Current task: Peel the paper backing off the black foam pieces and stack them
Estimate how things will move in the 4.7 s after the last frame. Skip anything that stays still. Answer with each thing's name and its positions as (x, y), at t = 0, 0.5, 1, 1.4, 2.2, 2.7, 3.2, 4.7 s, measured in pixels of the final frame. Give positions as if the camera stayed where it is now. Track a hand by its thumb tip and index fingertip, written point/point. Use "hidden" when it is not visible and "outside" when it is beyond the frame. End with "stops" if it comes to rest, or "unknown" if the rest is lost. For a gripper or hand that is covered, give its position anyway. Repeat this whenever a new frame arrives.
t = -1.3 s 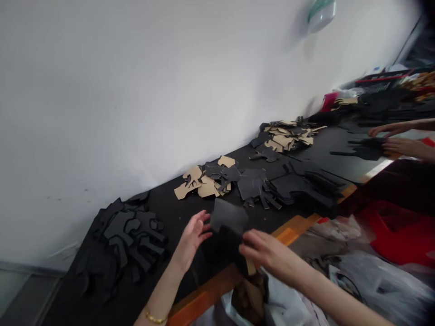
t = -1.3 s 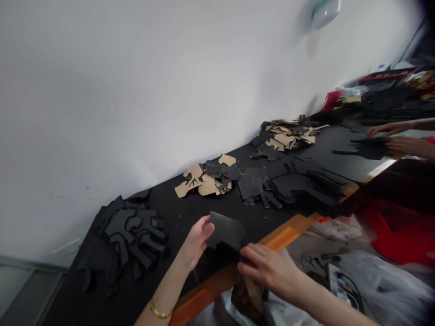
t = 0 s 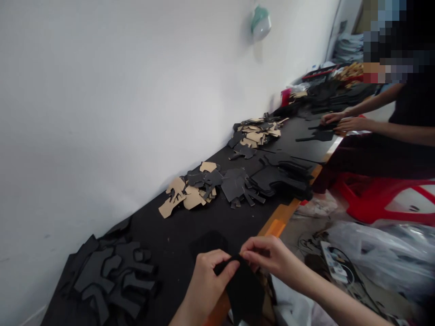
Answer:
black foam piece with long arm: (243, 288) (244, 299) (265, 304) (222, 281) (206, 246) (205, 250) (206, 252) (209, 249)
tan paper backing: hidden hidden (273, 272) (303, 260) hidden hidden hidden hidden
left hand: (238, 261)/(239, 273) (238, 278)/(238, 270) (253, 323)/outside (181, 276)/(181, 273) (191, 243)/(186, 238) (192, 252)/(186, 248) (193, 254)/(188, 248) (196, 251)/(191, 247)
right hand: (238, 254)/(241, 262) (236, 270)/(241, 278) (271, 253)/(274, 242) (307, 253)/(310, 244) (251, 275)/(244, 272) (248, 273)/(236, 267) (246, 274)/(234, 269) (247, 264)/(233, 268)

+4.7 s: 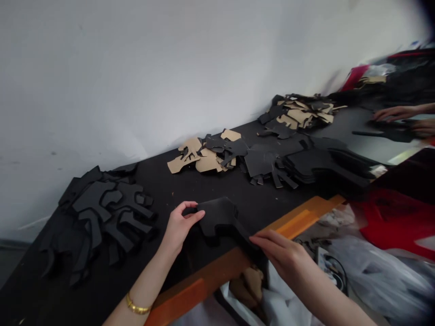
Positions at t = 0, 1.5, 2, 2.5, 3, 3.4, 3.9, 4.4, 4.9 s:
left hand: (205, 212)/(198, 206) (203, 210)/(196, 206) (206, 213)/(197, 207) (207, 212)/(197, 206) (207, 213)/(198, 206) (208, 212)/(198, 207) (208, 212)/(198, 206) (200, 202)/(198, 205) (166, 202)/(164, 197)
right hand: (268, 244)/(247, 242) (264, 242)/(253, 239) (264, 243)/(251, 240) (265, 243)/(245, 244) (267, 246)/(247, 249) (264, 253)/(248, 249) (210, 242)/(205, 214) (211, 247)/(206, 212) (212, 247)/(205, 214)

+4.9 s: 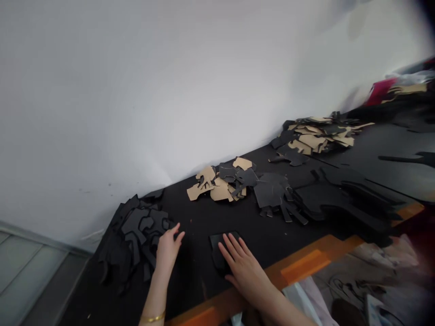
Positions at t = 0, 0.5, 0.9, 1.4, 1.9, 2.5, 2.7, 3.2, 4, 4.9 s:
black foam piece with long arm: (220, 250) (220, 250) (239, 252) (276, 216) (319, 191) stops
black foam piece with long arm: (271, 190) (271, 190) (271, 190) (243, 179) (215, 272) (249, 252) (251, 247) (252, 298) (261, 266) (278, 269)
stack of black cut pieces: (228, 263) (228, 263) (228, 263) (228, 263) (233, 249) (256, 233) (260, 231) (257, 237) (257, 243) (257, 243)
left hand: (186, 230)/(185, 225) (219, 236)/(216, 222) (259, 199)/(255, 203) (236, 186)/(233, 184) (206, 243)/(207, 242) (242, 229)/(240, 230) (240, 231)/(240, 229) (247, 267)/(245, 273) (254, 263)/(248, 251) (268, 275)/(273, 284)
right hand: (224, 276)/(218, 244) (232, 277)/(224, 246) (250, 269)/(235, 247) (311, 237)/(295, 227) (255, 271)/(248, 242) (276, 265)/(267, 242) (275, 254)/(266, 239) (278, 264)/(272, 240) (265, 253)/(255, 250) (287, 238)/(284, 246)

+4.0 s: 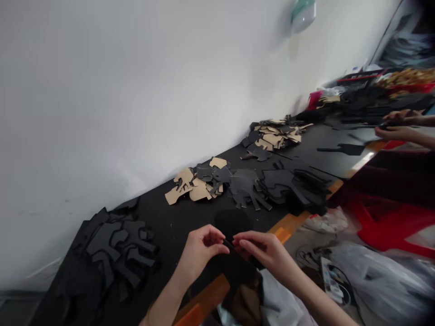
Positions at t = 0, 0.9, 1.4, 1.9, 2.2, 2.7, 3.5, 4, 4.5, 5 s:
black foam piece with long arm: (236, 253) (249, 250) (224, 227) (221, 205) (230, 210) (235, 217) (235, 220) stops
tan paper backing: hidden (252, 236) (310, 238) hidden hidden hidden hidden hidden hidden hidden
left hand: (230, 251)/(225, 242) (241, 258)/(245, 264) (194, 222)/(191, 222) (203, 200)/(197, 195) (214, 205)/(210, 199) (221, 216)/(218, 210) (222, 219)/(219, 212) stops
right hand: (239, 239)/(231, 240) (255, 222)/(254, 230) (324, 229)/(318, 229) (264, 278)/(259, 280) (272, 269)/(272, 254) (266, 253)/(259, 247) (264, 255)/(258, 249) stops

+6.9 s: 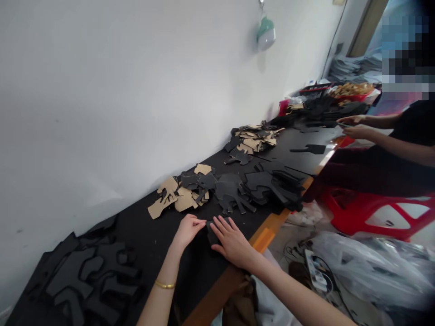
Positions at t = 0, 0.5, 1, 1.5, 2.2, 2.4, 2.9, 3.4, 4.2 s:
black foam piece with long arm: (214, 232) (228, 229) (228, 229) (226, 235) (224, 273) (227, 279) (228, 281) (229, 278) (233, 263)
left hand: (204, 222)/(204, 219) (222, 227)/(221, 215) (225, 231)/(218, 212) (224, 234)/(219, 229) (212, 237)/(219, 252) (208, 237)/(227, 245) (216, 238)/(214, 256) (227, 245)/(237, 255) (232, 258)/(228, 257)
right hand: (212, 247)/(210, 224) (201, 311)/(206, 308) (243, 255)/(233, 239) (244, 241)/(241, 237) (241, 248)/(236, 251) (242, 256)/(235, 257) (243, 274)/(238, 281) (242, 251)/(236, 257) (243, 248)/(241, 251)

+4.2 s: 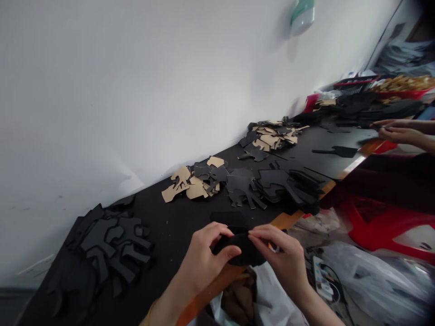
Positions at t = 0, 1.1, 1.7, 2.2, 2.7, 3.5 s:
black foam piece with long arm: (241, 249) (241, 236) (238, 233) (241, 255) (235, 252) (288, 175)
left hand: (240, 244)/(236, 243) (231, 231)/(234, 229) (227, 224)/(230, 216) (253, 244)/(243, 248) (246, 225)/(236, 244) (234, 182)/(230, 177)
right hand: (252, 237)/(250, 239) (251, 237)/(254, 246) (249, 238)/(254, 251) (254, 242)/(261, 255) (250, 254)/(249, 257) (296, 197)/(290, 190)

